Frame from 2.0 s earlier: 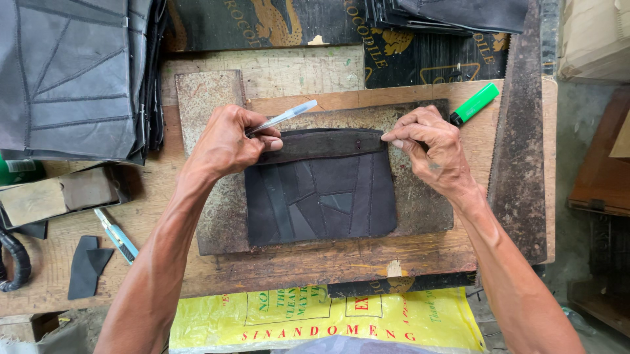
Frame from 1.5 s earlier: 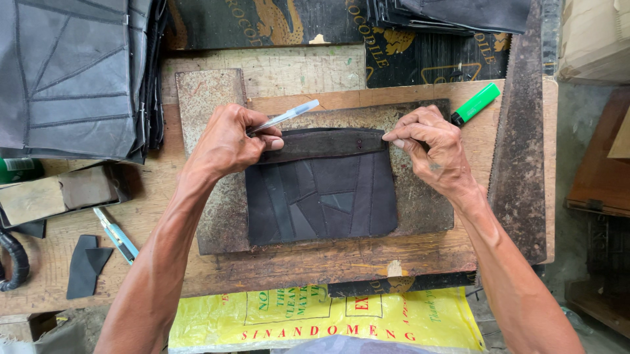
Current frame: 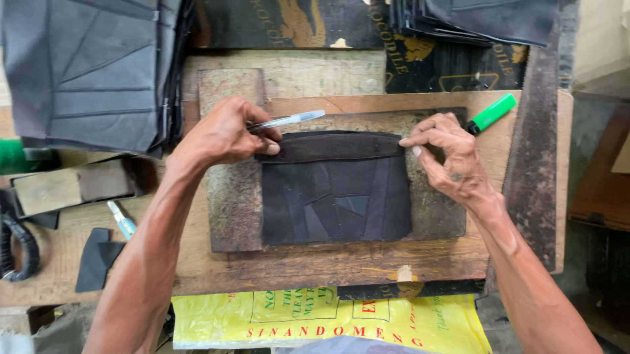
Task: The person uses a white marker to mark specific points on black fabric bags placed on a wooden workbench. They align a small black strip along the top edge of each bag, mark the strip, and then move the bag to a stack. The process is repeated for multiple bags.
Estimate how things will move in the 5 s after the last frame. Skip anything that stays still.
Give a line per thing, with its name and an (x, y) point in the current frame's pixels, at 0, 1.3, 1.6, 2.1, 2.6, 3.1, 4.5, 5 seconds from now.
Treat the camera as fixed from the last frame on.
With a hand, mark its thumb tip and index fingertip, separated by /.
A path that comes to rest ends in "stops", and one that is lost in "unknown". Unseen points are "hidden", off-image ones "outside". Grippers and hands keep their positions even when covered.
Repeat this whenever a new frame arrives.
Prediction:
white marker pen: (287, 120) (288, 119) (294, 124) (303, 131) (299, 128) (297, 129) (298, 126) (303, 128)
right hand: (421, 150)/(409, 144) (399, 153)/(404, 149) (399, 154)/(405, 152) (414, 155)/(406, 150) (411, 157)/(401, 148) (414, 163)/(398, 152) (401, 154)/(395, 149) (413, 153)/(396, 148)

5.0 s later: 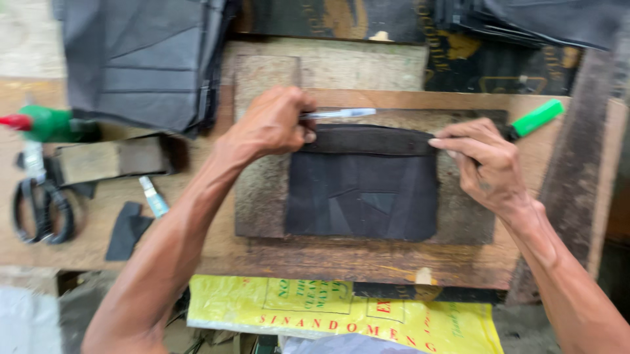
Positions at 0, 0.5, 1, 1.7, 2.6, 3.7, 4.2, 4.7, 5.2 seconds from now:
white marker pen: (337, 114) (332, 115) (333, 114) (333, 117) (348, 26) (396, 105) (265, 117) (262, 115) (316, 108)
left hand: (297, 130)/(311, 123) (296, 129)/(309, 126) (300, 130)/(311, 121) (295, 130)/(303, 127) (347, 70)/(343, 80) (389, 123)/(409, 118) (283, 128)/(286, 124) (271, 131)/(282, 122) (308, 122)/(297, 126)
right hand: (454, 149)/(436, 142) (454, 150)/(441, 143) (449, 159)/(434, 147) (437, 175)/(397, 141) (376, 175)/(347, 137) (363, 184)/(337, 152) (364, 180)/(330, 143) stops

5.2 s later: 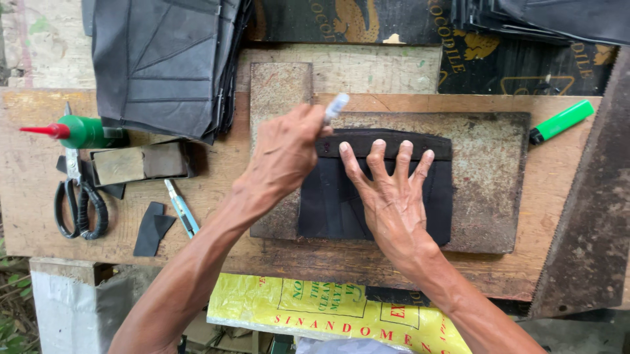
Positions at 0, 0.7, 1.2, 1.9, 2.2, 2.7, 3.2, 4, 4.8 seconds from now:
white marker pen: (332, 111) (478, 94) (440, 105) (276, 139) (281, 147) (278, 139) (263, 127) (262, 125) (449, 119)
left hand: (323, 125)/(312, 129) (473, 120)/(469, 115) (424, 130)/(436, 122) (297, 144)/(301, 138) (298, 148)/(300, 140) (294, 150)/(298, 146) (289, 141)/(292, 138) (279, 140)/(292, 143) (417, 139)/(418, 128)
right hand: (379, 186)/(344, 147) (367, 189)/(357, 151) (376, 187)/(356, 155) (378, 189)/(345, 152) (378, 188)/(345, 151) (381, 188)/(347, 150) (381, 188)/(348, 149) (383, 189)/(348, 151) (374, 193)/(361, 158)

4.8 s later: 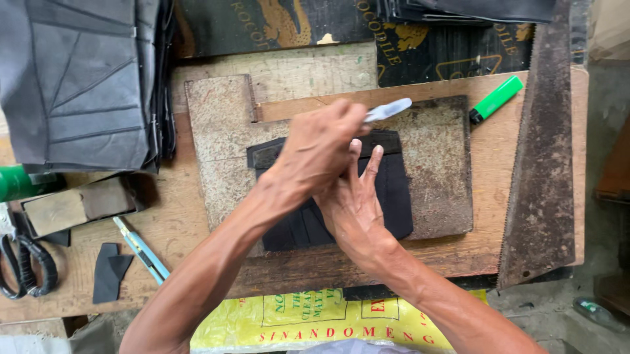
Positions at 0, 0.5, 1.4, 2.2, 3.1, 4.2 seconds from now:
white marker pen: (380, 113) (423, 93) (441, 98) (446, 105) (295, 118) (304, 123)
left hand: (354, 136)/(353, 126) (415, 123)/(406, 121) (418, 132)/(417, 125) (421, 131)/(417, 120) (309, 149)/(283, 143) (315, 155)/(287, 151)
right hand: (329, 195)/(310, 162) (324, 186)/(301, 151) (328, 183)/(304, 152) (326, 189)/(305, 157) (401, 165)/(347, 127) (426, 286)/(414, 245)

